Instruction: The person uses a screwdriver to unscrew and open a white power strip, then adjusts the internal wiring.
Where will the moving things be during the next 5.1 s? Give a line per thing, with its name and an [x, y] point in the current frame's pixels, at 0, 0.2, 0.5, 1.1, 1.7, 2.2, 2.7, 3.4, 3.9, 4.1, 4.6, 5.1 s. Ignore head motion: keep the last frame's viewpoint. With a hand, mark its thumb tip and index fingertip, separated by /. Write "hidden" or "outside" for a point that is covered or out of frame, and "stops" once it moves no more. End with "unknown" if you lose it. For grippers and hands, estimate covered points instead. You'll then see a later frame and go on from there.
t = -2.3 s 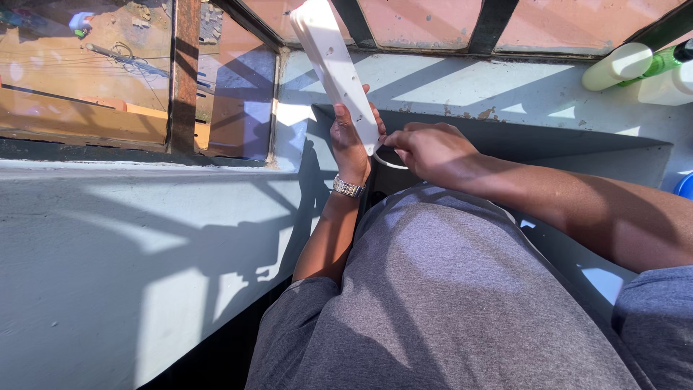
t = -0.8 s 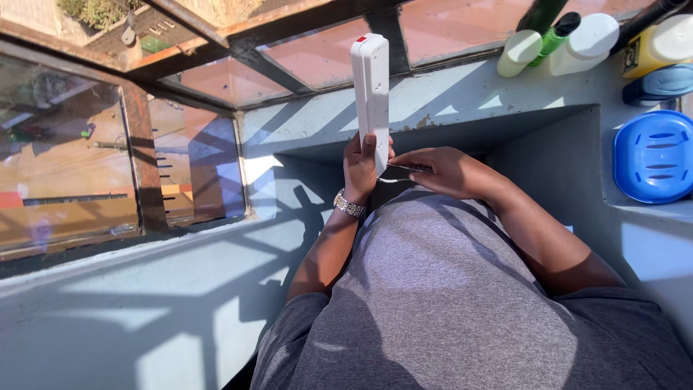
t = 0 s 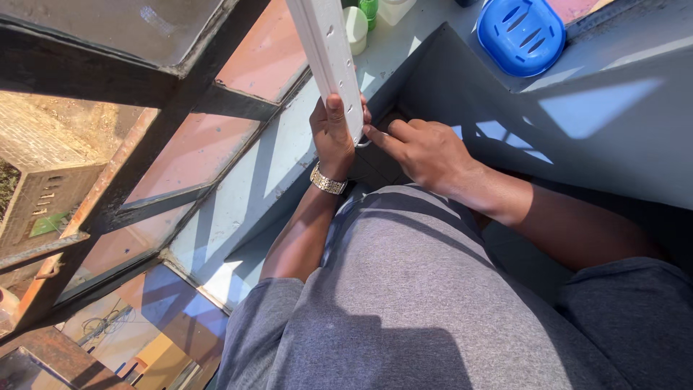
white power strip: [330, 54] [341, 74] [342, 68] [353, 57] [374, 48] [417, 62] [416, 56] [403, 47] [394, 43] [413, 43] [379, 38] [399, 54]
small clear-handled screwdriver: [389, 172] [391, 168] [395, 161] [419, 143] [429, 147] [424, 150] [418, 152] [430, 144] [423, 142] [420, 149] [461, 121] [443, 107]
left hand: [332, 99]/[351, 78] [331, 96]/[363, 86] [331, 98]/[368, 75] [342, 94]/[380, 64] [360, 78]/[398, 61] [393, 81]/[425, 87] [393, 88]/[419, 82] [382, 77]/[411, 100] [377, 72]/[405, 86] [391, 80]/[411, 69] [373, 75]/[401, 66] [419, 108]/[418, 69]
right hand: [397, 151]/[369, 130] [400, 161]/[370, 139] [396, 171]/[377, 149] [427, 148]/[402, 133] [431, 144]/[406, 132] [436, 154]/[411, 142] [418, 153]/[399, 144] [420, 152]/[404, 137] [429, 153]/[403, 135] [422, 156]/[402, 141] [470, 134]/[463, 117] [415, 136]/[422, 106]

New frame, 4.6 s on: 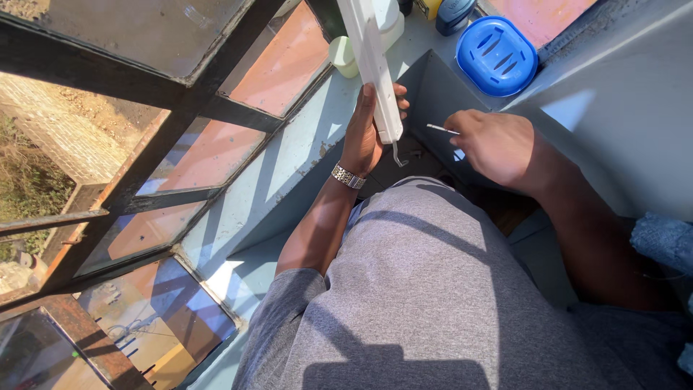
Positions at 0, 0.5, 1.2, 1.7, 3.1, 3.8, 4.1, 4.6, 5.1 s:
white power strip: [370, 56] [389, 70] [368, 87] [362, 116] [366, 118] [352, 113] [345, 116] [345, 121] [350, 107]
small clear-handled screwdriver: [448, 131] [430, 117] [428, 130] [429, 167] [420, 174] [392, 168] [413, 185] [407, 177] [404, 172]
left hand: [364, 87]/[393, 82] [406, 117]/[409, 85] [384, 130]/[399, 100] [389, 145]/[383, 112] [393, 160]/[384, 120] [373, 150]/[372, 113] [366, 148]/[366, 108] [364, 149]/[366, 113] [382, 150]/[373, 109]
right hand: [457, 143]/[451, 127] [403, 142]/[412, 117] [404, 156]/[409, 120] [437, 178]/[432, 165] [422, 179]/[403, 169] [426, 183]/[399, 162] [406, 198]/[411, 174] [409, 179]/[396, 169] [406, 179]/[393, 164]

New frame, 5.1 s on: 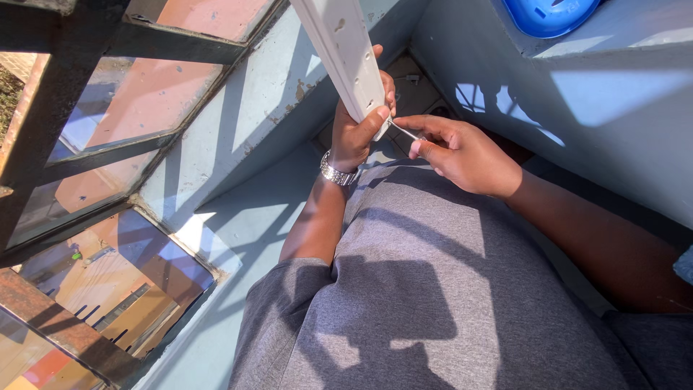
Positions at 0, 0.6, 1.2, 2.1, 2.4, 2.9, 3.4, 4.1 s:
white power strip: [346, 46] [350, 42] [342, 29] [321, 47] [325, 55] [336, 58] [348, 58] [347, 47]
small clear-handled screwdriver: [413, 136] [403, 130] [393, 125] [410, 139] [403, 151] [416, 158] [403, 141] hidden
left hand: [388, 112]/[376, 48] [380, 110]/[376, 45] [378, 107]/[369, 52] [358, 102]/[354, 37] [356, 111]/[361, 44] [378, 122]/[370, 53] [386, 124]/[377, 62] [382, 113]/[371, 48]
right hand: [415, 147]/[398, 124] [417, 144]/[382, 115] [400, 125]/[381, 115] [427, 156]/[416, 134] [410, 160]/[394, 140] [417, 147]/[391, 138] [409, 147]/[392, 135] [418, 147]/[387, 119]

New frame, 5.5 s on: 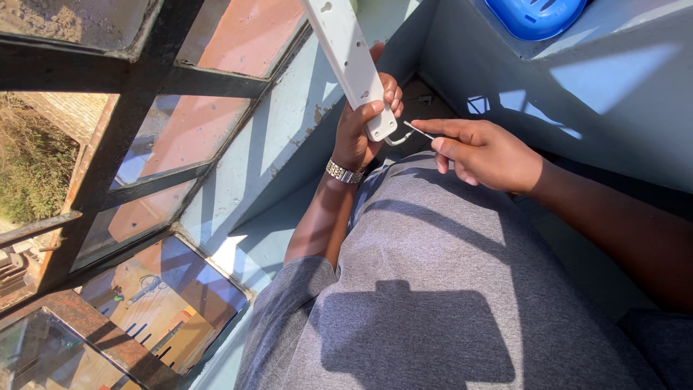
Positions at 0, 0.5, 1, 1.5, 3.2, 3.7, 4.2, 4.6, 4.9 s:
white power strip: [350, 52] [341, 46] [352, 61] [346, 65] [363, 131] [342, 165] [336, 167] [383, 147] [400, 159]
small clear-handled screwdriver: [428, 135] [418, 139] [416, 138] [396, 135] hidden hidden hidden hidden hidden
green bottle with black cap: hidden [415, 56] hidden hidden hidden hidden hidden [451, 153] [448, 189]
left hand: [380, 105]/[378, 46] [386, 107]/[379, 48] [394, 123]/[382, 68] [381, 124]/[371, 75] [380, 141]/[371, 131] [380, 174]/[365, 169] [377, 179]/[359, 169] [406, 178]/[397, 159] [415, 188]/[410, 170]
right hand: [435, 141]/[412, 120] [425, 149]/[407, 131] [418, 144]/[395, 131] [411, 147]/[383, 131] unknown

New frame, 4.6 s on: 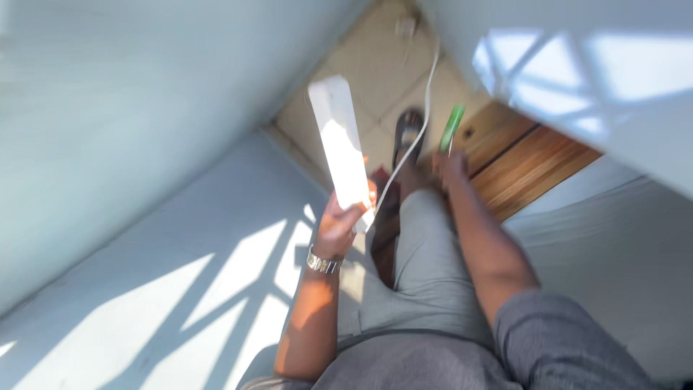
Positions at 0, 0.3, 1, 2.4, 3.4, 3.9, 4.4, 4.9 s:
white power strip: [341, 146] [366, 166] [390, 170] [442, 122] [603, 218] [552, 116] [493, 112] [482, 90]
small clear-handled screwdriver: hidden hidden hidden outside outside [637, 187] [592, 205] [603, 210]
green bottle with black cap: [452, 129] [434, 186] outside outside stops
left hand: [366, 207]/[361, 166] [379, 216]/[378, 184] [412, 220]/[415, 205] [443, 215]/[460, 141] [542, 225]/[571, 116] [574, 218]/[558, 107] [457, 168]/[526, 78] [538, 187]/[528, 53]
right hand: [430, 156]/[439, 155] [444, 210]/[451, 201] outside outside outside [549, 233]/[569, 169] [534, 246]/[570, 176] [609, 239]/[607, 184]

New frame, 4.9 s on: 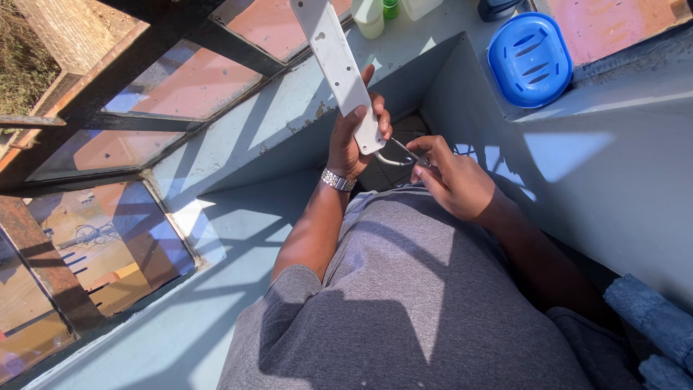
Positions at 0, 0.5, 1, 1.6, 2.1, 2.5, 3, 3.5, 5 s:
white power strip: [340, 67] [353, 79] [352, 79] [355, 83] [340, 79] [368, 74] [350, 63] [353, 71] [347, 68]
small clear-handled screwdriver: [414, 156] [416, 119] [410, 121] [404, 165] [401, 168] [405, 166] [394, 144] hidden hidden
left hand: [360, 109]/[371, 68] [383, 106]/[367, 91] [383, 103]/[363, 92] [336, 97]/[382, 78] [323, 105]/[375, 71] [373, 132]/[390, 77] [349, 98]/[376, 66] [359, 114]/[377, 69] [350, 112]/[375, 66]
right hand: [418, 174]/[414, 141] [403, 140]/[405, 125] [410, 135]/[400, 130] [413, 174]/[403, 143] [408, 176]/[391, 156] [404, 170]/[388, 146] [405, 161]/[381, 139] [394, 158]/[375, 143] [395, 157]/[369, 143]

